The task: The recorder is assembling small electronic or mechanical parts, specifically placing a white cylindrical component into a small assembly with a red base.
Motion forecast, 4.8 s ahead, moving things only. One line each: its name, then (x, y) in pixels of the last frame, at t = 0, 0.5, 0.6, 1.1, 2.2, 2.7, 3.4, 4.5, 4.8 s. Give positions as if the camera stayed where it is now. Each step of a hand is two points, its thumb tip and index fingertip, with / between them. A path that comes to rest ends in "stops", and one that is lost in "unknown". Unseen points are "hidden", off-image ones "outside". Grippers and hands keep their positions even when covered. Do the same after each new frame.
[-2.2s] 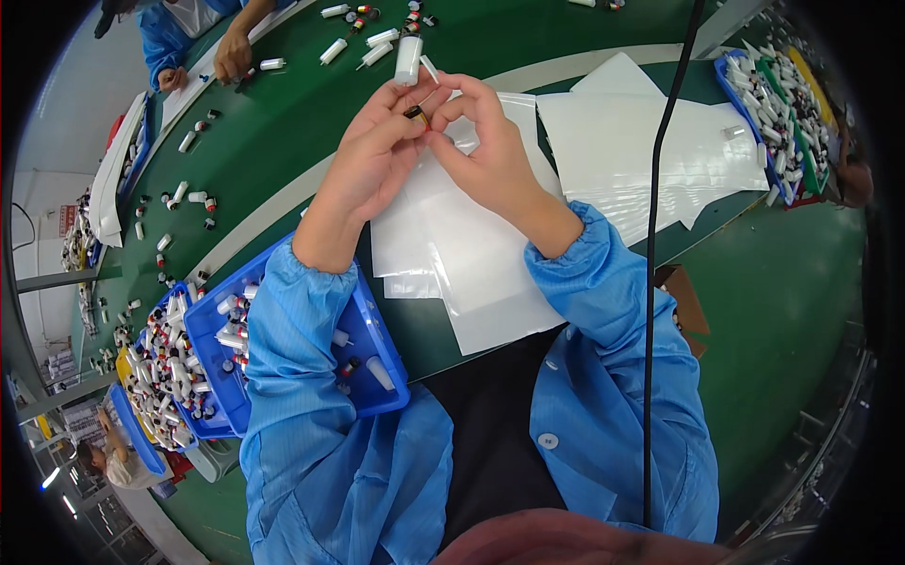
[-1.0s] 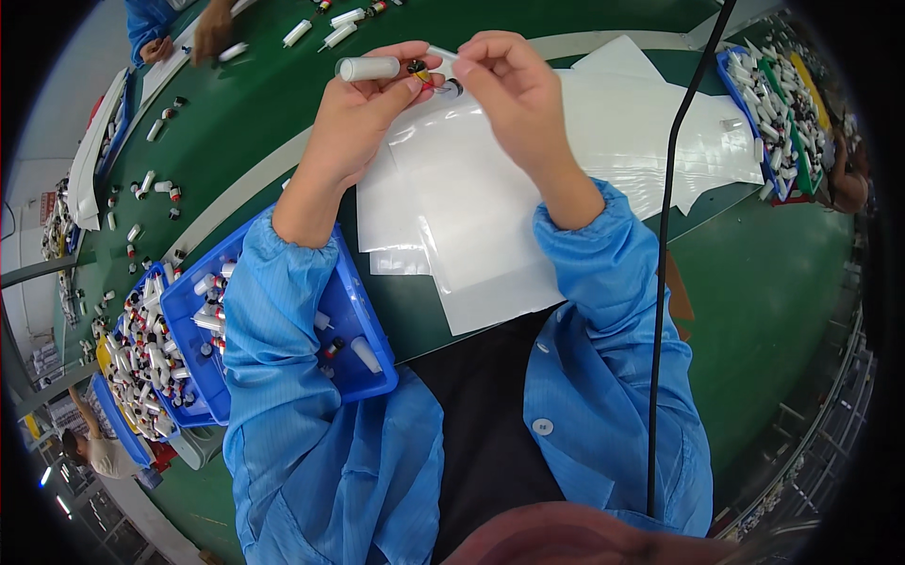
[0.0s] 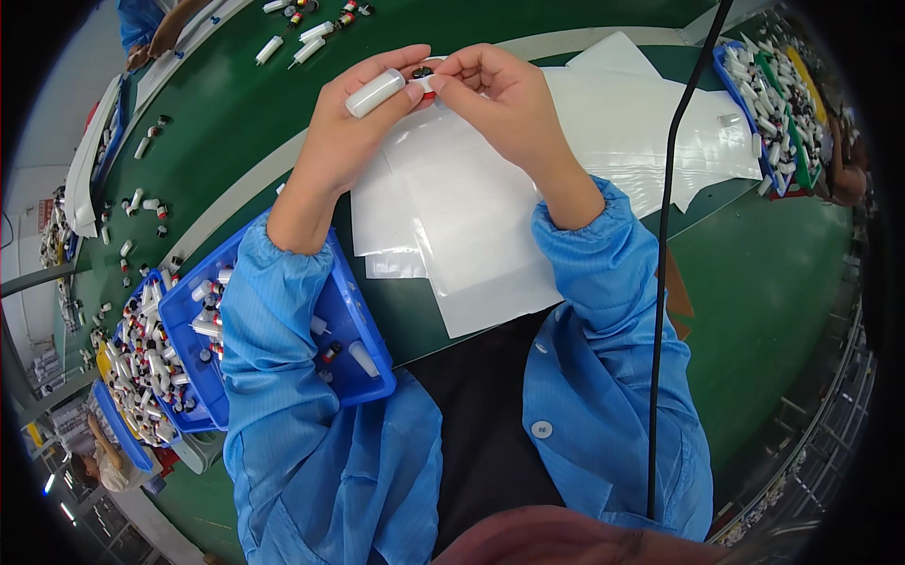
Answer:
white cylinder with wired red part: (379, 92) (375, 96) (374, 104) (197, 180) (170, 212) (170, 212) (170, 212) (170, 212) hidden
white cylinder with wired red part: hidden hidden hidden hidden (340, 69) (351, 40) (375, 52) (298, 110) (177, 187)
small white sticker: hidden hidden hidden hidden (409, 50) (455, 32) (426, 86) hidden hidden
left hand: (418, 85)/(423, 53) (418, 102)/(424, 54) (403, 88)/(402, 45) (183, 163)/(170, 139) (325, 49)/(378, 49) (408, 75)/(411, 42) (413, 84)/(425, 52) (295, 60)/(299, 28) (183, 165)/(175, 146)
right hand: (440, 87)/(437, 70) (456, 66)/(436, 35) (484, 49)/(468, 24) (516, 138)/(507, 127) (414, 121)/(422, 69) (445, 90)/(461, 47) (449, 83)/(445, 76) (436, 155)/(425, 131) (445, 212)/(427, 181)

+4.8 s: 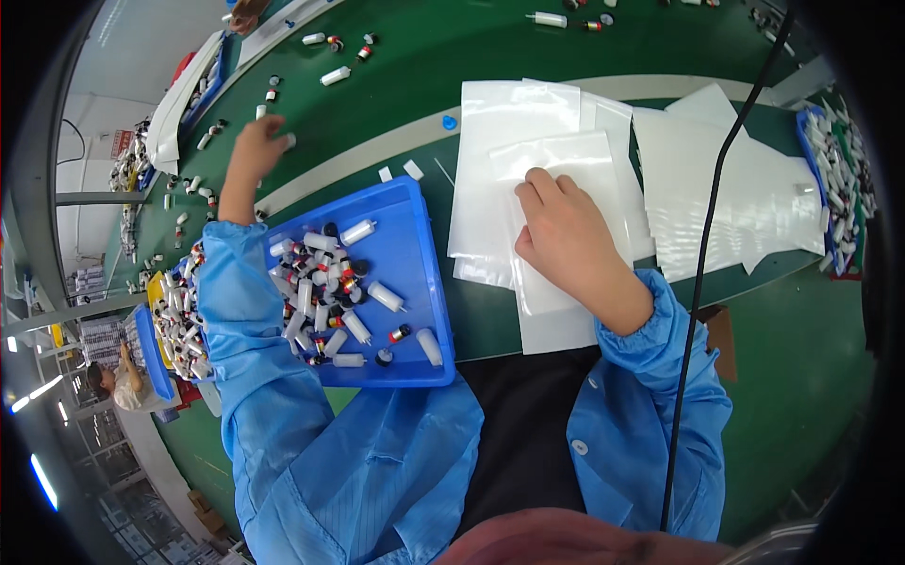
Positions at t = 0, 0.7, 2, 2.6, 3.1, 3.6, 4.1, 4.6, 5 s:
white cylinder with wired red part: (284, 143) (243, 202) (243, 202) (243, 202) (243, 202) hidden hidden hidden hidden
white cylinder with wired red part: hidden (328, 49) (464, 74) (479, 64) (500, 64) (483, 80) (499, 95) (511, 109) (510, 108)
small white sticker: hidden hidden hidden (570, 70) (560, 61) (573, 63) (560, 91) (548, 111) (551, 112)
small white sticker: hidden hidden hidden (584, 64) (567, 55) (587, 57) (584, 52) hidden hidden
left hand: (289, 125)/(283, 106) (318, 23)/(350, 25) (455, 53)/(495, 87) (473, 55)/(533, 68) (489, 61)/(552, 71) (531, 100)/(540, 67) (532, 106)/(545, 86) (539, 117)/(555, 96) (541, 120)/(560, 97)
right hand: (540, 227)/(529, 194) (538, 231)/(528, 202) (552, 162)/(567, 131) (559, 109)/(588, 76) (531, 126)/(571, 76) (559, 106)/(594, 70) (579, 99)/(600, 57) (568, 109)/(585, 60) (571, 111)/(587, 61)

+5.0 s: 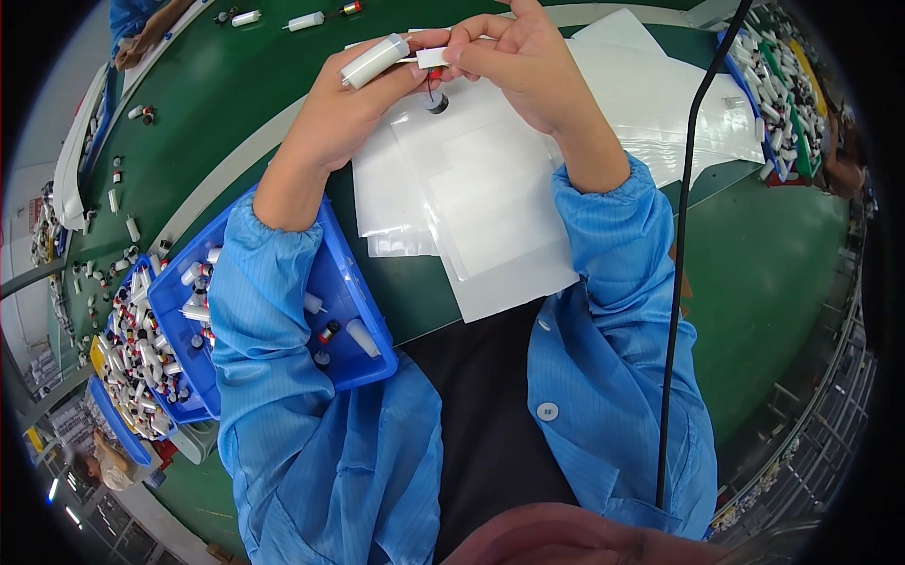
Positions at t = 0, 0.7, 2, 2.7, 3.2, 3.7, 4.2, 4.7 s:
white cylinder with wired red part: (376, 61) (381, 68) (173, 112) hidden hidden (148, 143) stops
white cylinder with wired red part: hidden hidden hidden (223, 48) (363, 20) (324, 22) (332, 33) (359, 41)
small white sticker: hidden hidden hidden outside outside outside (441, 15) (420, 53)
left hand: (422, 68)/(440, 41) (417, 76)/(435, 46) (177, 123)/(160, 110) (217, 31)/(246, 36) (373, 40)/(420, 29) (398, 47)/(400, 14) (402, 50)/(410, 18) (417, 61)/(423, 24)
right hand: (453, 51)/outside (452, 55)/(465, 1) (452, 31)/(455, 27) (373, 113)/(419, 5) (404, 74)/(438, 11) (422, 67)/(446, 8) (454, 38)/(462, 14) (442, 47)/(442, 42)

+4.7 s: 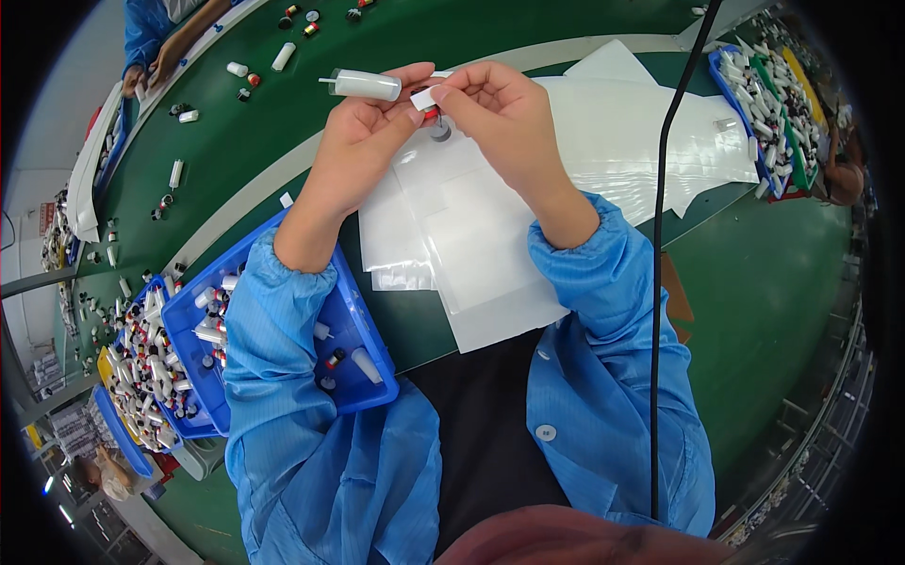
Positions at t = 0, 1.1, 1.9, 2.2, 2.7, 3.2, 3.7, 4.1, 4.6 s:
white cylinder with wired red part: (368, 86) (187, 123) hidden hidden hidden hidden hidden hidden hidden
white cylinder with wired red part: hidden hidden (233, 89) (245, 80) (266, 24) (391, 66) (414, 84) (411, 83) (365, 57)
left hand: (421, 106)/(426, 69) (190, 145)/(180, 135) (232, 93)/(232, 111) (246, 89)/(234, 102) (271, 37)/(309, 44) (387, 80)/(423, 101) (410, 98)/(432, 128) (407, 100)/(429, 126) (366, 71)/(417, 73)
right hand: (442, 93)/(443, 88) (477, 73)/(470, 68) (467, 213)/(457, 196) (471, 211)/(463, 196) (479, 205)/(473, 195) (481, 202)/(454, 160) (497, 174)/(495, 141) (478, 171)/(464, 139) (429, 146)/(418, 81)

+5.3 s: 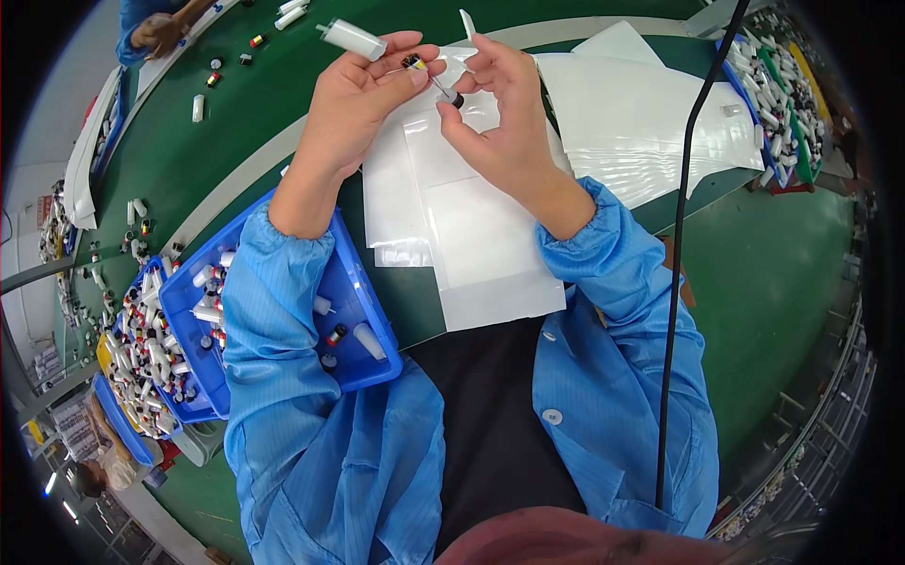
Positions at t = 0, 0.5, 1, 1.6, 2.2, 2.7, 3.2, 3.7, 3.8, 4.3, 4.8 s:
white cylinder with wired red part: (355, 41) (378, 44) (391, 63) (409, 82) hidden hidden hidden hidden hidden hidden hidden
white cylinder with wired red part: hidden hidden hidden hidden (176, 135) (162, 50) (384, 34) (372, 45) (372, 46) (392, 50) (396, 52)
small white sticker: (457, 54) (426, 77) hidden hidden hidden hidden hidden hidden hidden hidden hidden
small white sticker: (468, 24) (458, 32) (469, 39) (459, 38) (422, 97) (434, 67) (447, 34) (458, 32) (455, 31) (459, 70) (456, 72)
left hand: (424, 71)/(420, 38) (432, 84)/(431, 45) (439, 81)/(440, 53) (381, 59)/(371, 25) (179, 138)/(168, 146) (159, 51)/(192, 43) (395, 34)/(434, 42) (421, 63)/(428, 41) (418, 61)/(427, 39) (435, 69)/(451, 47) (437, 73)/(450, 49)
right hand: (453, 105)/(476, 40) (448, 72)/(470, 34) (449, 73)/(480, 40) (475, 75)/(470, 40) (433, 111)/(436, 94) (432, 121)/(443, 75) (442, 94)/(462, 43) (447, 87)/(472, 43) (444, 89)/(468, 44) (483, 55)/(470, 61) (476, 58)/(463, 66)

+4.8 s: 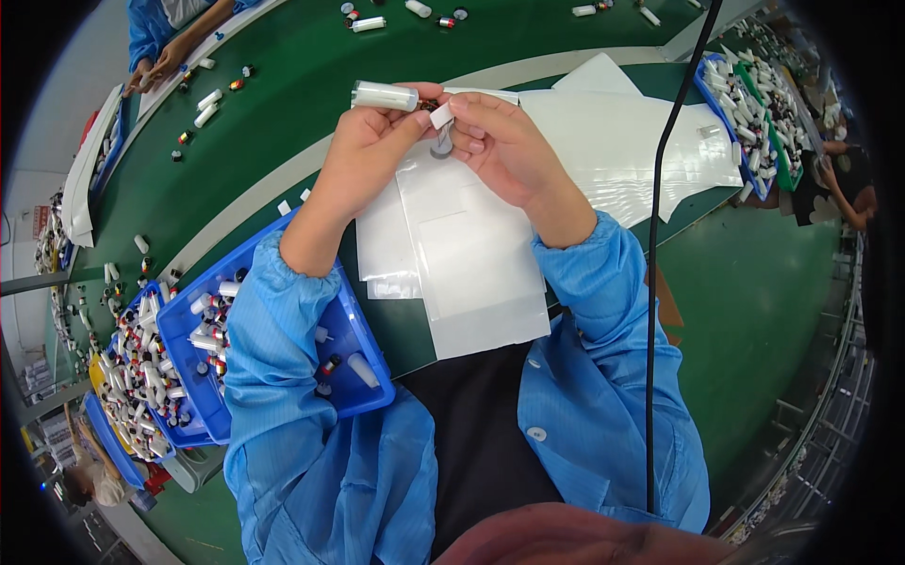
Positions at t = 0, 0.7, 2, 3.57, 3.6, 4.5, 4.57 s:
white cylinder with wired red part: (386, 96) (388, 125) hidden hidden hidden hidden hidden
white cylinder with wired red part: hidden hidden (184, 128) (406, 157) (406, 157) (424, 152) (431, 146)
glossy sticker backing sheet: (475, 251) (475, 251) (475, 251) (475, 251) (475, 251) (481, 271) (476, 271)
left hand: (424, 116)/(436, 93) (432, 120)/(436, 91) (170, 115)/(176, 126) (408, 124)/(427, 177) (408, 124)/(428, 177) (431, 124)/(440, 170) (425, 115)/(438, 162)
right hand: (460, 101)/(447, 109) (450, 108)/(449, 91) (479, 210)/(465, 185) (466, 234)/(469, 220) (467, 232)/(468, 218) (481, 230)/(481, 221) (480, 217)/(482, 207)

